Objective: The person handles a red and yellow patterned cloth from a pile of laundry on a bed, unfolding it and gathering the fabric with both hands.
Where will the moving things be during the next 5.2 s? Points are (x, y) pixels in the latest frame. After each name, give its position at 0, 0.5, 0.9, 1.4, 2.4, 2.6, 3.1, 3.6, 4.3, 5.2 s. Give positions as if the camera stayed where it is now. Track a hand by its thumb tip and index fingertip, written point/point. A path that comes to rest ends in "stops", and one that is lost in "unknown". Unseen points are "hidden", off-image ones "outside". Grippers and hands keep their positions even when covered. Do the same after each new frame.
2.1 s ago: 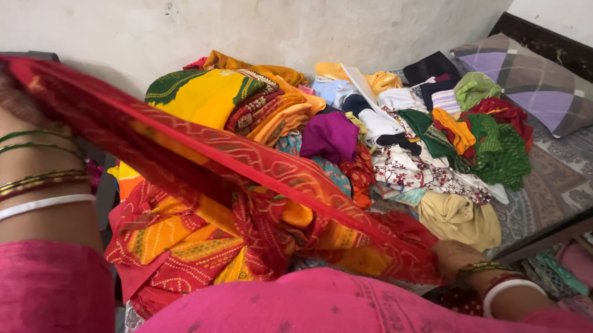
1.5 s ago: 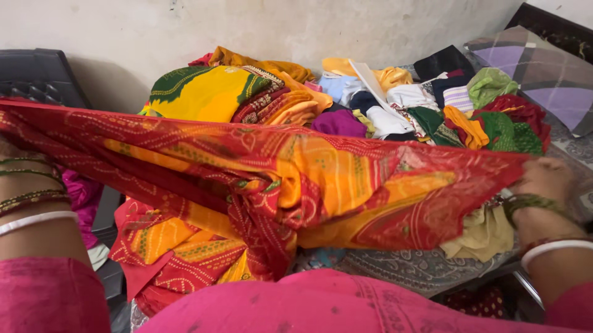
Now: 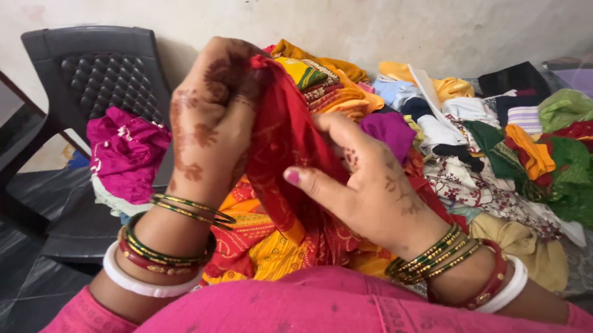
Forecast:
red and yellow patterned cloth: (292, 199) (312, 220) (368, 256) (448, 285) outside outside outside outside outside outside
left hand: (256, 74)/(259, 62) (294, 95)/(296, 80) (386, 127)/(396, 115) (515, 150)/(541, 131) unknown
right hand: (294, 176)/(297, 140) (356, 181)/(359, 156) (428, 222)/(419, 190) (528, 288)/(528, 262) unknown

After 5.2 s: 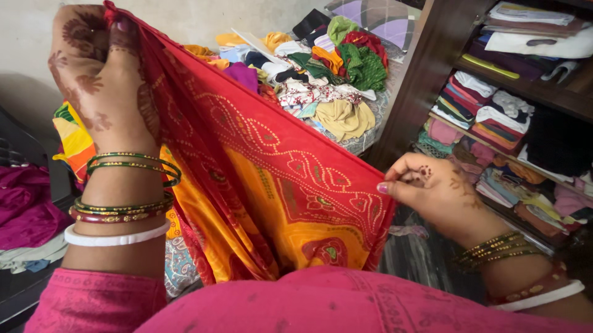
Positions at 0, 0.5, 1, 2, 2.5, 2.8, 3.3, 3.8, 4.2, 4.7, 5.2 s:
red and yellow patterned cloth: (264, 185) (265, 191) (306, 243) (239, 209) (217, 250) (258, 278) (253, 278) (173, 242) (185, 229) (167, 238) (169, 255)
left hand: (124, 15)/(116, 18) (130, 40)/(120, 37) (318, 193)/(338, 163) (100, 67)/(99, 67) (102, 144)/(99, 141) (231, 230)/(246, 187) (245, 229)/(250, 223) (25, 118)/(21, 120) outside/(10, 88) outside outside
right hand: (385, 189)/(387, 186) (391, 177)/(385, 178) (335, 168)/(323, 171) (335, 201)/(325, 191) (319, 228)/(311, 236) (294, 214)/(287, 224) (266, 224)/(256, 224) (272, 224)/(269, 224) (272, 200)/(268, 194) (245, 212)/(245, 202) (281, 183)/(281, 173)

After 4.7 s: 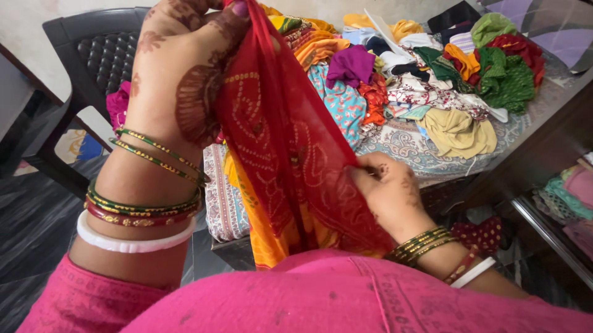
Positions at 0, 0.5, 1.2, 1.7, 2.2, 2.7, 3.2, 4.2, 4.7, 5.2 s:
red and yellow patterned cloth: (292, 162) (290, 175) (302, 189) (303, 203) (323, 222) (300, 194) (302, 177) (330, 155) (365, 150) (390, 163)
left hand: (240, 8)/outside (183, 56)/(178, 56) (214, 91)/(211, 89) (219, 115)/(216, 106) (328, 180)/(342, 174) (262, 95)/(259, 91) (249, 63)/(251, 60) (293, 16)/(297, 8) (310, 21)/(313, 18) (339, 41)/(338, 39)
right hand: (350, 171)/(352, 163) (402, 154)/(406, 144) (405, 184)/(405, 178) (389, 158)/(388, 158) (338, 163)/(332, 172) (350, 195)/(356, 184) (371, 170)/(360, 157) (399, 240)/(403, 231) (517, 164)/(525, 151) (563, 193)/(565, 180)

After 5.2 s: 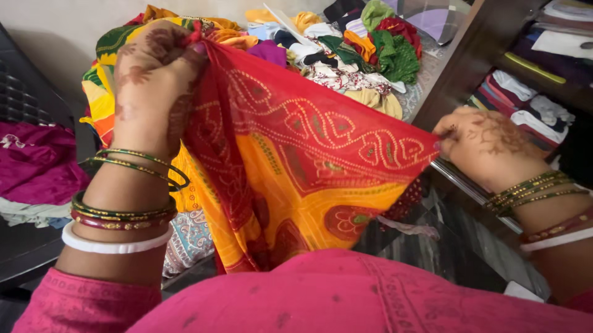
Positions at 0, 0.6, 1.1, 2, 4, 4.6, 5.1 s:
red and yellow patterned cloth: (296, 157) (314, 201) (343, 229) (338, 243) (249, 153) (256, 165) (245, 160)
left hand: (202, 45)/(200, 43) (272, 116)/(265, 114) (328, 135)/(331, 124) (335, 168)/(348, 156) outside (238, 32)/(244, 10) outside
right hand: (440, 143)/(439, 132) (388, 201)/(400, 205) (369, 169)/(357, 145) (370, 173)/(343, 159) (273, 206)/(256, 182) (279, 161)/(277, 111) (260, 199)/(269, 190)

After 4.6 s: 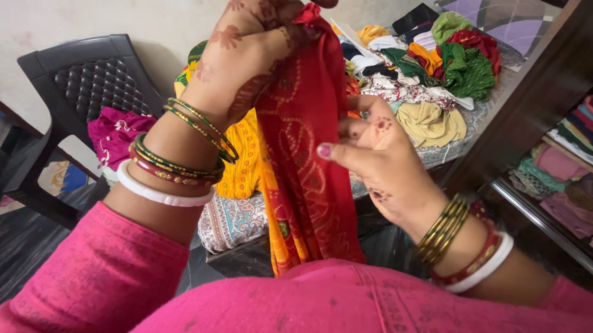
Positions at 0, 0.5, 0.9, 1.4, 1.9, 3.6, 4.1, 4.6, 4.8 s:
red and yellow patterned cloth: (306, 153) (297, 149) (305, 141) (280, 141) (268, 150) (236, 162) (247, 163) (259, 165) (266, 159)
left hand: (309, 33)/(317, 13) (288, 5)/(292, 5) outside outside outside unknown
right hand: (327, 152)/(333, 107) (305, 188)/(314, 181) (337, 178)/(327, 153) (327, 216)/(316, 204) (337, 209)/(348, 205) (313, 221)/(282, 211) (335, 185)/(336, 185) (367, 163)/(370, 161) (380, 155)/(383, 151)

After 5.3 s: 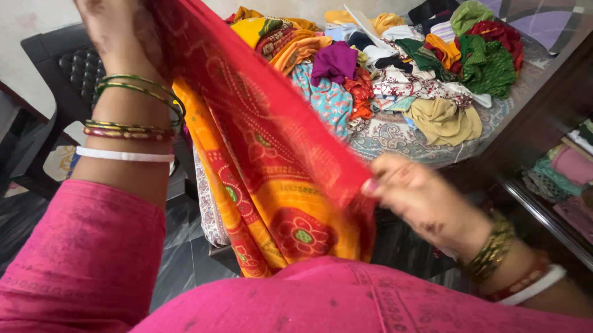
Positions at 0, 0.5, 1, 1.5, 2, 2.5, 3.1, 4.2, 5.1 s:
red and yellow patterned cloth: (269, 157) (246, 165) (232, 160) (231, 161) (252, 165) (245, 167) (344, 126) (308, 199) (318, 190)
left hand: outside outside/(176, 3) (198, 27)/(200, 26) outside (212, 42)/(225, 16) outside (188, 1)/outside (171, 39)/(185, 36) (304, 63)/(306, 72)
right hand: (366, 191)/(365, 192) (302, 202)/(293, 190) (290, 211)/(273, 208) (305, 179)/(291, 185) (337, 212)/(325, 212) (346, 227)/(364, 233) (555, 31)/(542, 37) (430, 174)/(419, 177) (354, 239)/(351, 235)

